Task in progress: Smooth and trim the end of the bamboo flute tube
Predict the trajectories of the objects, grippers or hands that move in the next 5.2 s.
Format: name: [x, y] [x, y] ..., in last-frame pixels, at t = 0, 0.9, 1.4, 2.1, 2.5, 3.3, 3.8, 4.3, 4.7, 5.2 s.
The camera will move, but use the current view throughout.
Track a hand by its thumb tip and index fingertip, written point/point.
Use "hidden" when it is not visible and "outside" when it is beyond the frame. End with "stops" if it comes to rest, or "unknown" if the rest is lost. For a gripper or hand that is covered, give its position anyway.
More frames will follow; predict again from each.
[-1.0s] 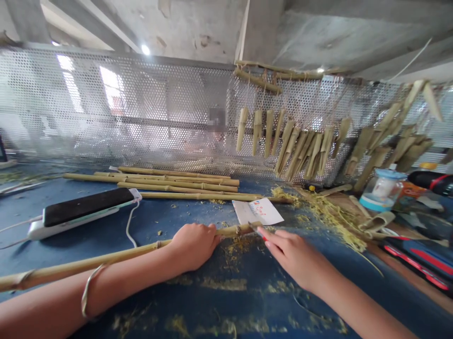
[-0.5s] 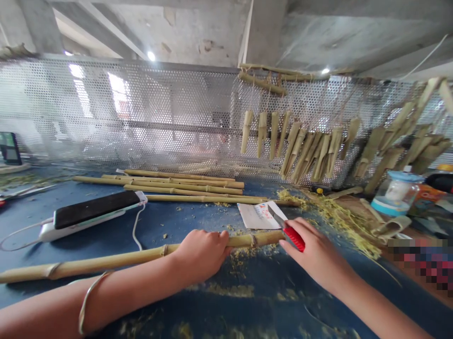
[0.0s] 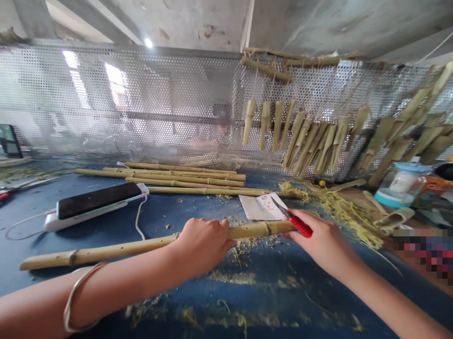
bamboo flute tube: [159, 245] [186, 243] [147, 249] [153, 241] [154, 243] [152, 244] [152, 244] [152, 246] [152, 247] [156, 248]
red utility knife: [297, 222] [294, 227] [300, 271] [285, 248] [279, 254] [279, 258] [278, 258] [276, 257] [279, 260] [279, 260]
left hand: [232, 239]/[222, 234] [253, 241]/[247, 241] [248, 238]/[238, 232] [264, 242]/[235, 235] [262, 242]/[234, 244] [262, 247]/[236, 244] [264, 246]/[237, 249] stops
right hand: [287, 228]/[284, 214] [282, 229]/[277, 217] [277, 234]/[269, 212] [277, 248]/[274, 251] [272, 253]/[268, 258] [270, 255]/[272, 269] [270, 255]/[273, 272] stops

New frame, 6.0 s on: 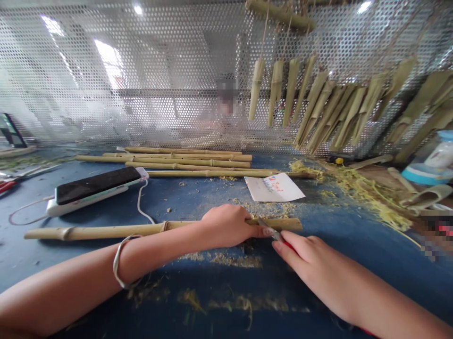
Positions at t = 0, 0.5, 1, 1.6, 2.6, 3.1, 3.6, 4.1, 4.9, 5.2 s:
bamboo flute tube: [159, 228] [155, 228] [149, 231] [121, 234] [146, 232] [143, 233] [148, 232] [154, 227] stops
red utility knife: [287, 243] [289, 245] [320, 214] [284, 235] [283, 242] [282, 245] [279, 243] [283, 247] stops
left hand: [272, 232]/[245, 235] [273, 234]/[243, 236] [267, 223]/[244, 228] [266, 233]/[249, 229] [271, 231]/[247, 227] [270, 232]/[240, 232] [272, 231]/[241, 231] [275, 236]/[240, 236] [274, 230]/[241, 233] [273, 233]/[240, 233]
right hand: [278, 240]/[278, 256] [279, 240]/[281, 258] [301, 212]/[311, 229] [277, 234]/[272, 241] unknown

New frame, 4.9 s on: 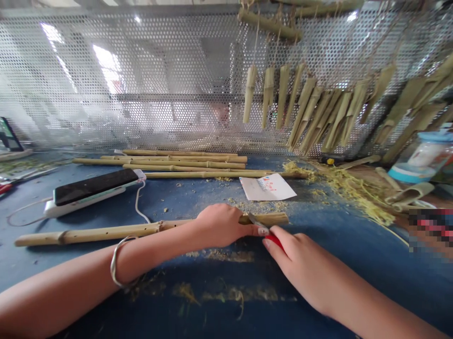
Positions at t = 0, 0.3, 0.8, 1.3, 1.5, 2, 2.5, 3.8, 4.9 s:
bamboo flute tube: [152, 228] [151, 228] [154, 229] [154, 229] [152, 229] [151, 226] [152, 230] [163, 222] [246, 175]
red utility knife: [275, 241] [275, 241] [275, 241] [280, 234] [296, 214] [286, 217] [280, 218] [299, 205] [326, 189]
left hand: [265, 226]/[235, 230] [264, 229]/[234, 231] [263, 228]/[238, 231] [265, 224]/[235, 230] [264, 229]/[235, 226] [258, 224]/[237, 223] [261, 232]/[241, 225] [255, 237]/[254, 196] [246, 191]/[238, 193]
right hand: [270, 236]/[270, 249] [268, 237]/[268, 251] [269, 238]/[267, 250] [277, 230]/[280, 241] [284, 213]/[289, 228] [276, 221]/[278, 219] [269, 220]/[271, 217] [281, 213]/[289, 199] [306, 188]/[319, 168]

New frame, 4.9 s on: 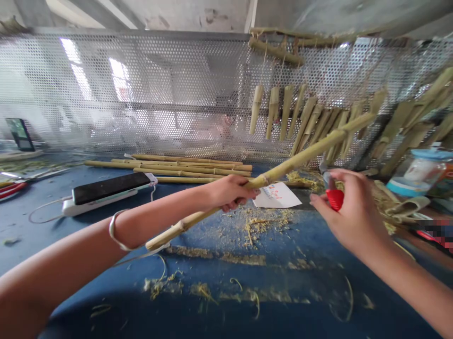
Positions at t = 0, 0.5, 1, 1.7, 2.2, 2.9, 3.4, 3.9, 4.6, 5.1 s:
bamboo flute tube: [260, 181] [275, 130] [234, 150] [224, 177] [222, 179] [218, 183] [217, 187] [224, 156] [222, 164] [223, 164]
red utility knife: [334, 196] [312, 211] [298, 215] [291, 226] [290, 221] [256, 206] [256, 212] [257, 214] [244, 224] [243, 222]
left hand: [261, 196]/[253, 197] [274, 137]/[281, 147] [239, 140]/[243, 147] [226, 158]/[231, 169] [231, 223]/[222, 218] [219, 200]/[231, 209] [229, 235]/[223, 242] [229, 222]/[221, 223] [231, 210]/[224, 219] [232, 207]/[223, 213]
right hand: [315, 195]/[326, 176] [293, 210]/[293, 206] [284, 216]/[285, 213] [278, 226]/[278, 219] [277, 223]/[278, 216] [244, 209]/[245, 203] [246, 213]/[245, 206] [247, 215]/[246, 207] [237, 225]/[234, 221] [233, 222]/[235, 227]

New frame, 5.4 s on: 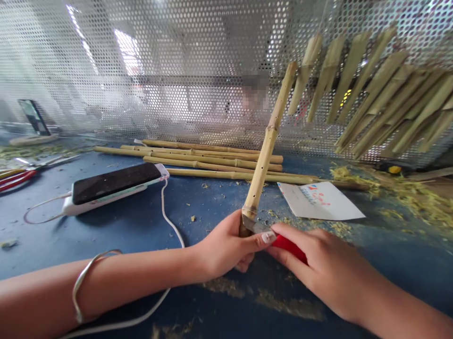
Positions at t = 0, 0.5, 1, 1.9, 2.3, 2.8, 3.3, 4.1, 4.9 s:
bamboo flute tube: [265, 155] [270, 155] [265, 153] [270, 155] [278, 150] [271, 157] [284, 155] [275, 161] [259, 151]
red utility knife: [285, 245] [279, 239] [283, 242] [282, 238] [278, 233] [287, 241] [280, 242] [282, 241] [281, 237]
left hand: [281, 235]/[257, 232] [271, 219]/[250, 231] [280, 236]/[253, 234] [277, 231]/[252, 236] [272, 222]/[253, 234] [278, 237]/[256, 239] [280, 230]/[256, 238] [279, 243]/[254, 240] [278, 235]/[254, 235]
right hand: [272, 243]/[268, 240] [275, 240]/[273, 236] [271, 243]/[272, 241] [272, 239]/[273, 235] [282, 235]/[283, 232] [275, 244]/[280, 249] [286, 242]/[288, 241] [274, 242]/[275, 242] [273, 239]/[274, 242]

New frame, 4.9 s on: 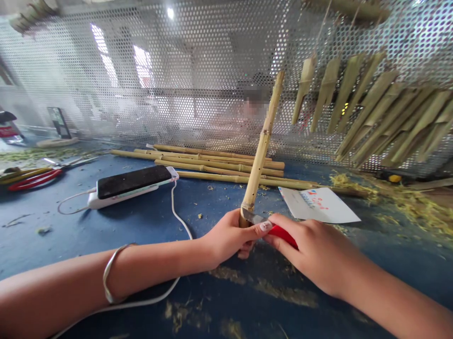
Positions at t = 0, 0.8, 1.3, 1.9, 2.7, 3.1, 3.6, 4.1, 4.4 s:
bamboo flute tube: [260, 156] [276, 152] [280, 156] [284, 152] [296, 153] [293, 161] [290, 154] [286, 169] [287, 170]
left hand: [275, 226]/[255, 228] [273, 219]/[252, 225] [273, 228]/[257, 230] [270, 216]/[250, 236] [272, 217]/[248, 241] [275, 224]/[248, 240] [271, 217]/[248, 236] [282, 237]/[254, 239] [278, 236]/[256, 235]
right hand: [273, 233]/[273, 237] [268, 230]/[272, 232] [268, 234]/[269, 235] [275, 228]/[278, 228] [276, 228]/[278, 228] [273, 234]/[276, 230] [281, 228]/[283, 225] [272, 239]/[275, 238] [274, 240]/[277, 239]

